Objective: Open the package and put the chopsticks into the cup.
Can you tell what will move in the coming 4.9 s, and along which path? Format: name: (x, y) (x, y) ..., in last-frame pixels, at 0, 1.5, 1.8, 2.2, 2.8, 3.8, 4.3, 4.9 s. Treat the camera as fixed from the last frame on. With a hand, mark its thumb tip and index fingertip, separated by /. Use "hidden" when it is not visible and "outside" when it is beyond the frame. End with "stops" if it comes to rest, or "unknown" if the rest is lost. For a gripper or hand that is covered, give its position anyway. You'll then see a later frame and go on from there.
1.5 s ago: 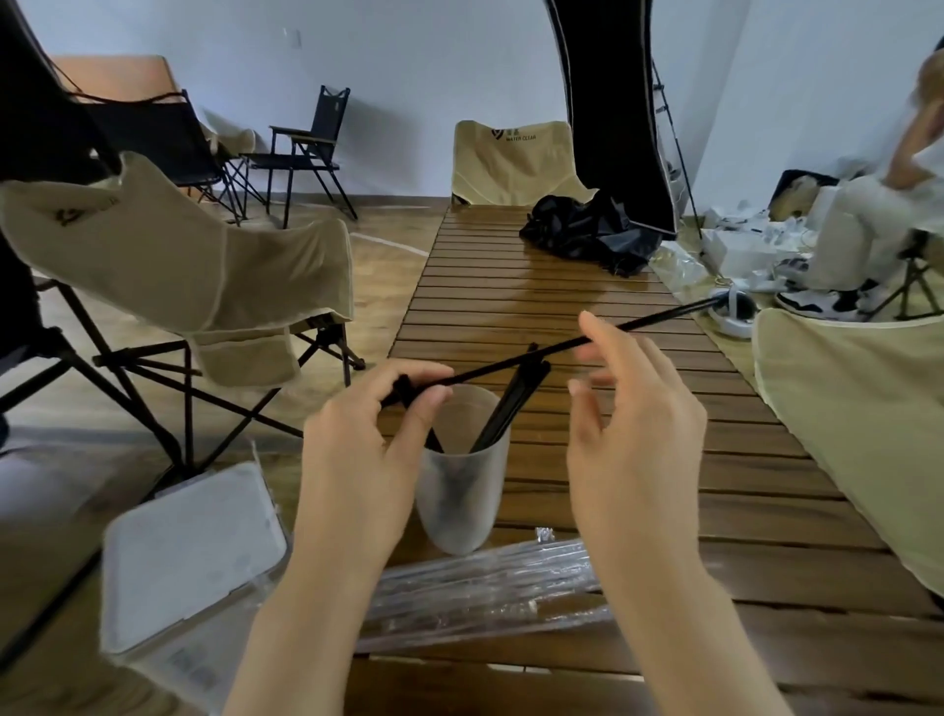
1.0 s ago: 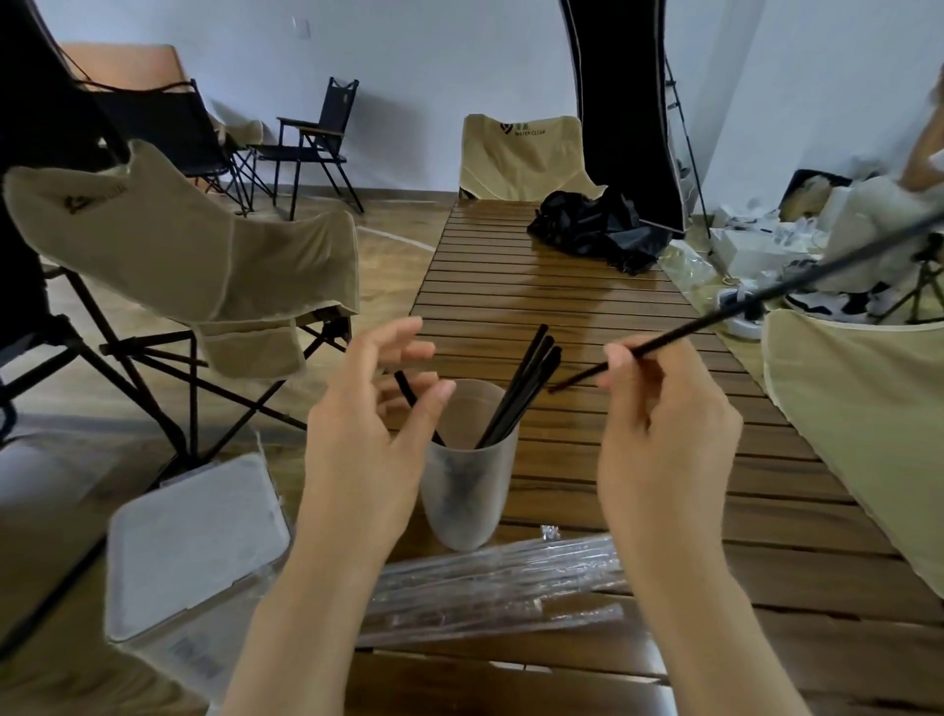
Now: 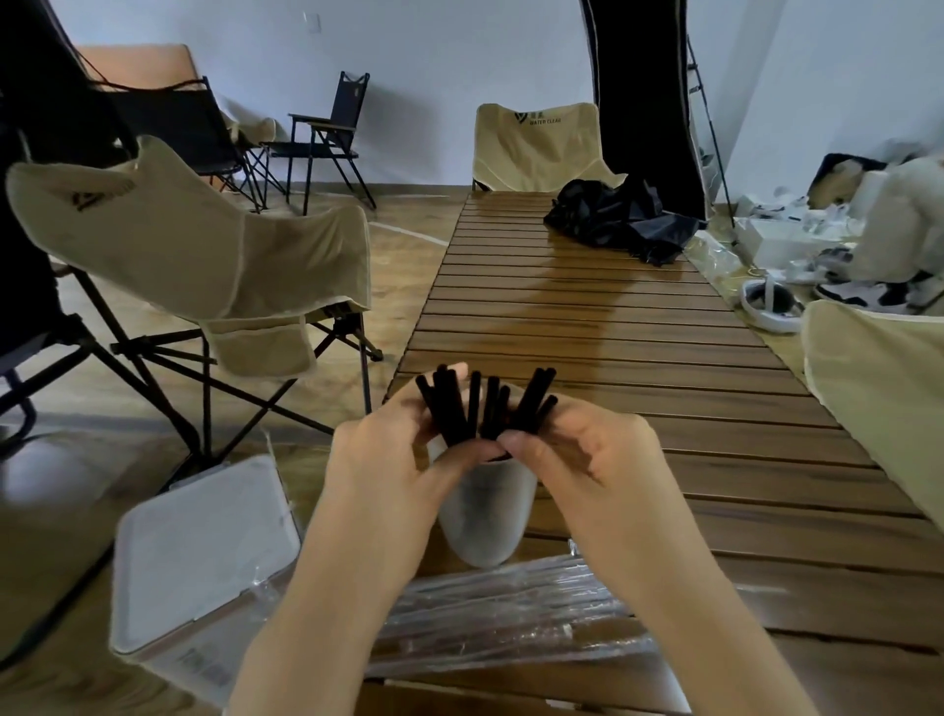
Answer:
bunch of black chopsticks: (484, 416) (488, 389) (493, 381) (490, 386) (464, 411) (447, 385) (467, 386) (484, 382)
translucent plastic cup: (485, 499) (485, 499) (485, 499) (485, 499) (486, 479) (494, 450) (507, 451) (518, 449)
left hand: (512, 441)/(501, 397) (496, 393)/(488, 367) (502, 387)/(493, 363) (499, 401)/(494, 372) (529, 418)/(517, 355) (490, 456)/(469, 401) (508, 492)/(462, 402) (499, 497)/(466, 413)
right hand: (505, 438)/(485, 399) (513, 403)/(500, 379) (515, 395)/(502, 378) (512, 416)/(500, 388) (470, 496)/(493, 367) (473, 481)/(528, 391) (525, 498)/(548, 406) (533, 504)/(566, 414)

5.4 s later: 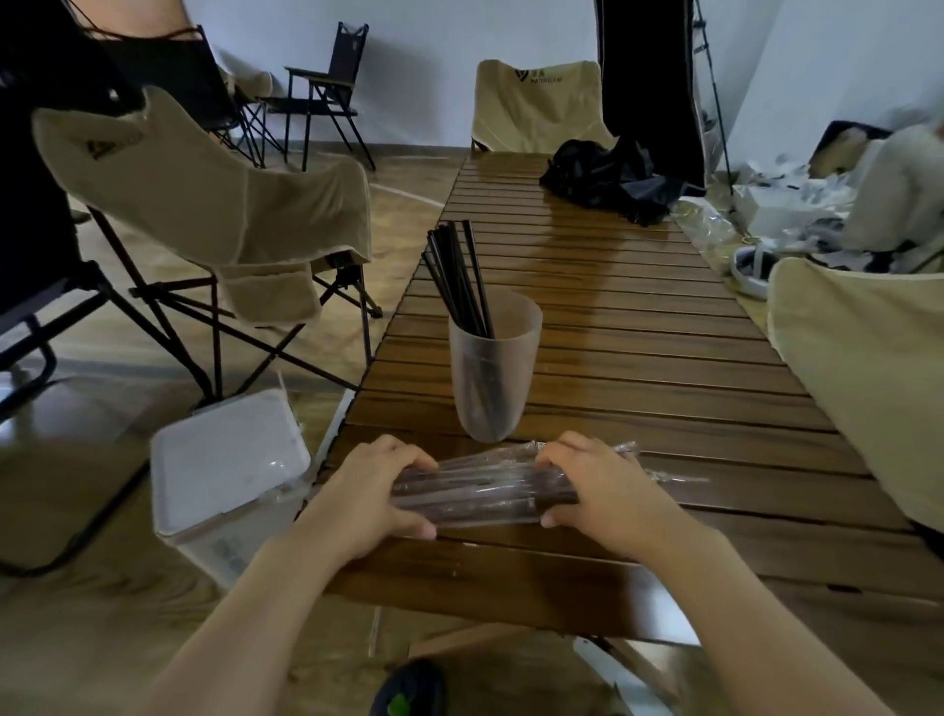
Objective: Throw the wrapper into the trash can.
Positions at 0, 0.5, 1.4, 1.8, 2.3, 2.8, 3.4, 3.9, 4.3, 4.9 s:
bundle of clear plastic wrappers: (487, 487) (504, 491) (503, 489) (533, 496) (525, 494) (503, 490) (515, 488) (519, 479) (514, 477) (507, 465)
left hand: (441, 531)/(447, 465) (477, 504)/(481, 436) (492, 557)/(489, 539) (545, 499)/(544, 480) (532, 545)/(516, 485) (481, 526)/(479, 520) (482, 529)/(483, 503) (515, 514)/(523, 463) (511, 508)/(501, 465) (499, 471)/(497, 449)
right hand: (539, 515)/(527, 459) (552, 496)/(550, 464) (561, 505)/(553, 490) (565, 474)/(552, 470) (544, 545)/(547, 523) (540, 505)/(550, 502) (573, 537)/(565, 510) (549, 479)/(539, 475) (532, 507)/(523, 465) (520, 483)/(515, 441)

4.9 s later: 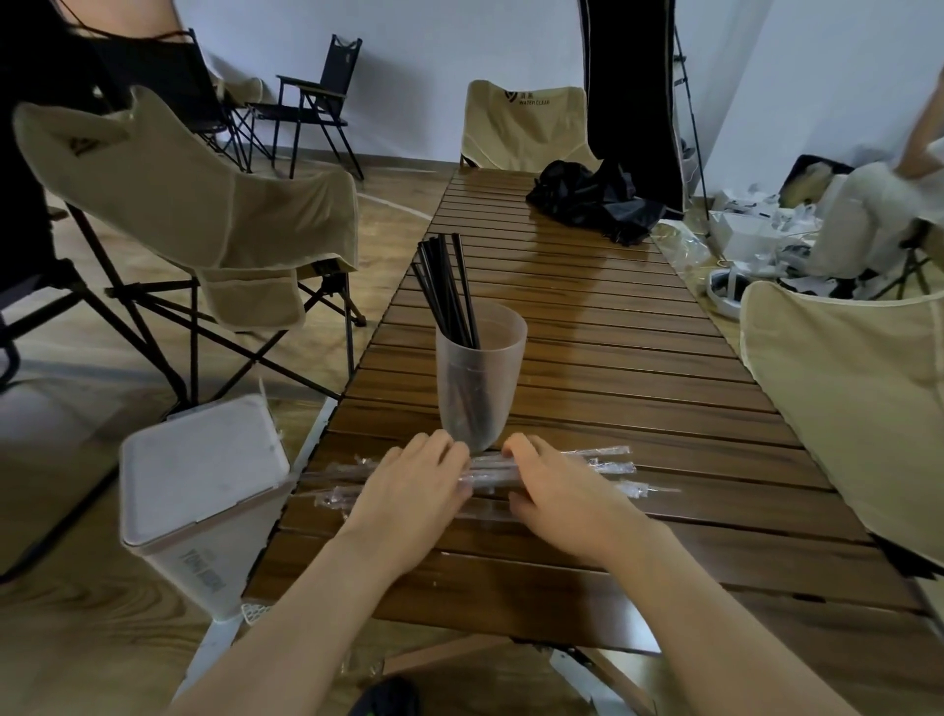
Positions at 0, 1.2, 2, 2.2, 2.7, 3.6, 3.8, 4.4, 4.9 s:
bundle of clear plastic wrappers: (490, 474) (490, 485) (482, 462) (478, 471) (464, 476) (467, 478) (470, 477) (477, 468) (457, 439)
left hand: (481, 481)/(479, 459) (491, 487)/(477, 435) (489, 477)/(471, 462) (483, 493)/(464, 462) (463, 469)/(450, 461) (480, 469)/(460, 469) (461, 471)/(449, 473) (484, 487)/(457, 475) (448, 377)/(454, 392)
right hand: (501, 493)/(497, 451) (501, 488)/(494, 449) (506, 466)/(500, 464) (485, 484)/(476, 444) (473, 473)/(455, 461) (466, 473)/(476, 470) (488, 471)/(508, 470) (497, 476)/(499, 476) (473, 456)/(471, 455)

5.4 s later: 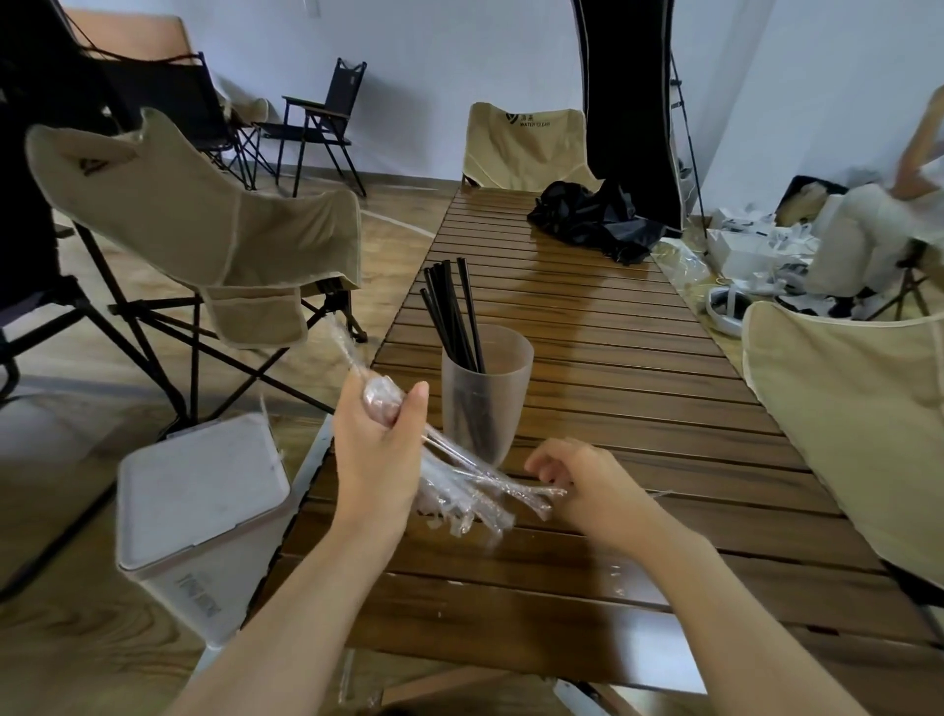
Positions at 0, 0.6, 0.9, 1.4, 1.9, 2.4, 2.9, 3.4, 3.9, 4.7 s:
bundle of clear plastic wrappers: (438, 469) (422, 448) (423, 469) (433, 478) (426, 507) (424, 509) (429, 493) (420, 460) (436, 466) (464, 475)
left hand: (422, 381)/(392, 376) (403, 394)/(403, 368) (403, 397)/(404, 360) (449, 419)/(446, 380) (440, 393)/(447, 459) (465, 423)/(447, 480) (453, 390)/(446, 405) (404, 353)/(415, 414) (431, 380)/(426, 431) (497, 472)/(456, 503)
right hand: (552, 495)/(523, 469) (636, 494)/(622, 483) (545, 442)/(544, 427) (467, 448)/(456, 398) (486, 420)/(486, 331) (458, 441)/(451, 353) (441, 440)/(428, 438) (409, 487)/(411, 470) (440, 485)/(434, 469) (461, 502)/(466, 485)

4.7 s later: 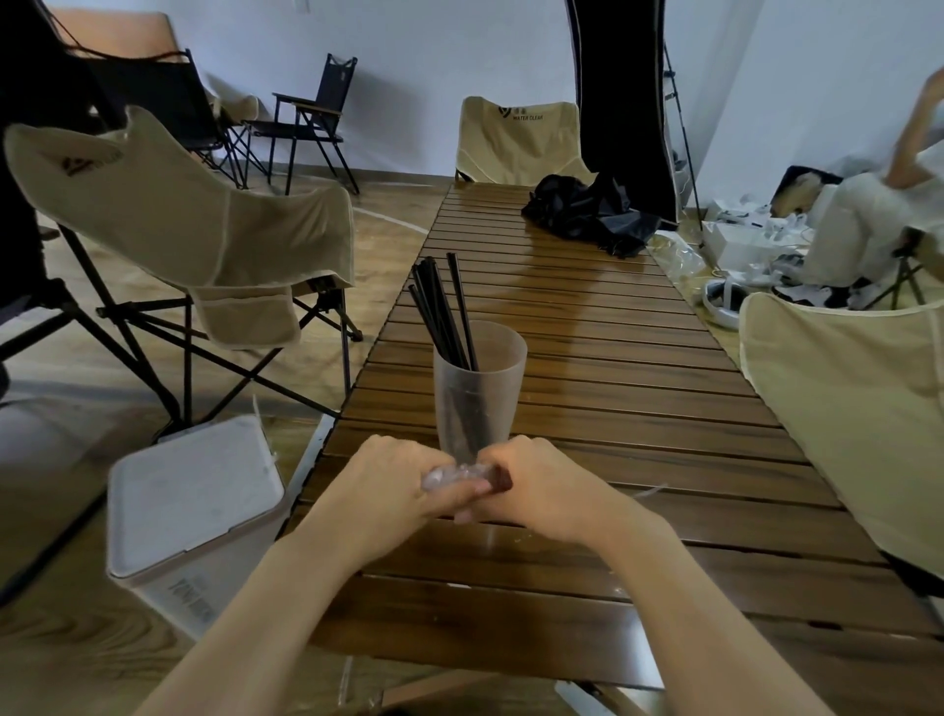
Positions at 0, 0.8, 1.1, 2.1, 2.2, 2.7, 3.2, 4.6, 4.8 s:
bundle of clear plastic wrappers: (457, 475) (412, 455) (385, 468) (135, 454) (126, 455) (144, 442) (199, 455) (215, 502) (196, 478)
left hand: (491, 472)/(449, 504) (414, 445)/(435, 432) (382, 423)/(404, 463) (111, 441)/(137, 449) (109, 438)/(134, 452) (122, 451)/(117, 435) (188, 482)/(197, 466) (209, 513)/(210, 510) (177, 485)/(191, 486)
right hand: (455, 503)/(460, 485) (447, 468)/(446, 483) (426, 459)/(418, 474) (204, 452)/(216, 460) (194, 449)/(207, 459) (234, 424)/(227, 438) (240, 432)/(235, 435) (230, 498)/(226, 492) (220, 473)/(216, 467)

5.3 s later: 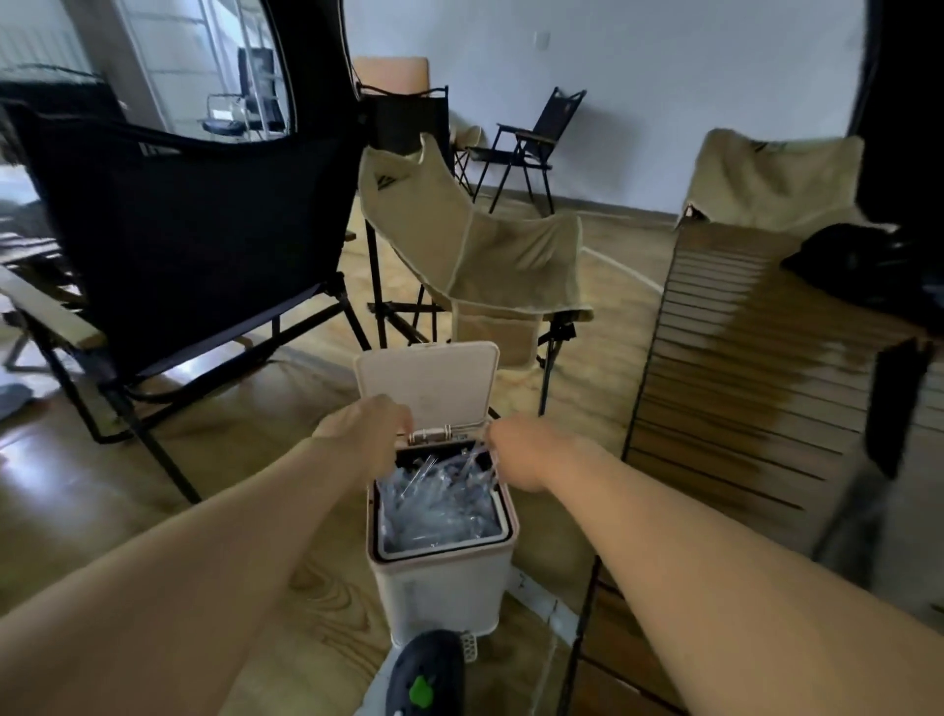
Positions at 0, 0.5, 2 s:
white trash can lid: (429, 387) (449, 389) (461, 502)
left hand: (383, 443)/(413, 430) (423, 386)/(432, 331) (483, 475)/(472, 432)
right hand: (502, 459)/(498, 455) (531, 422)/(522, 417) (532, 505)/(530, 436)

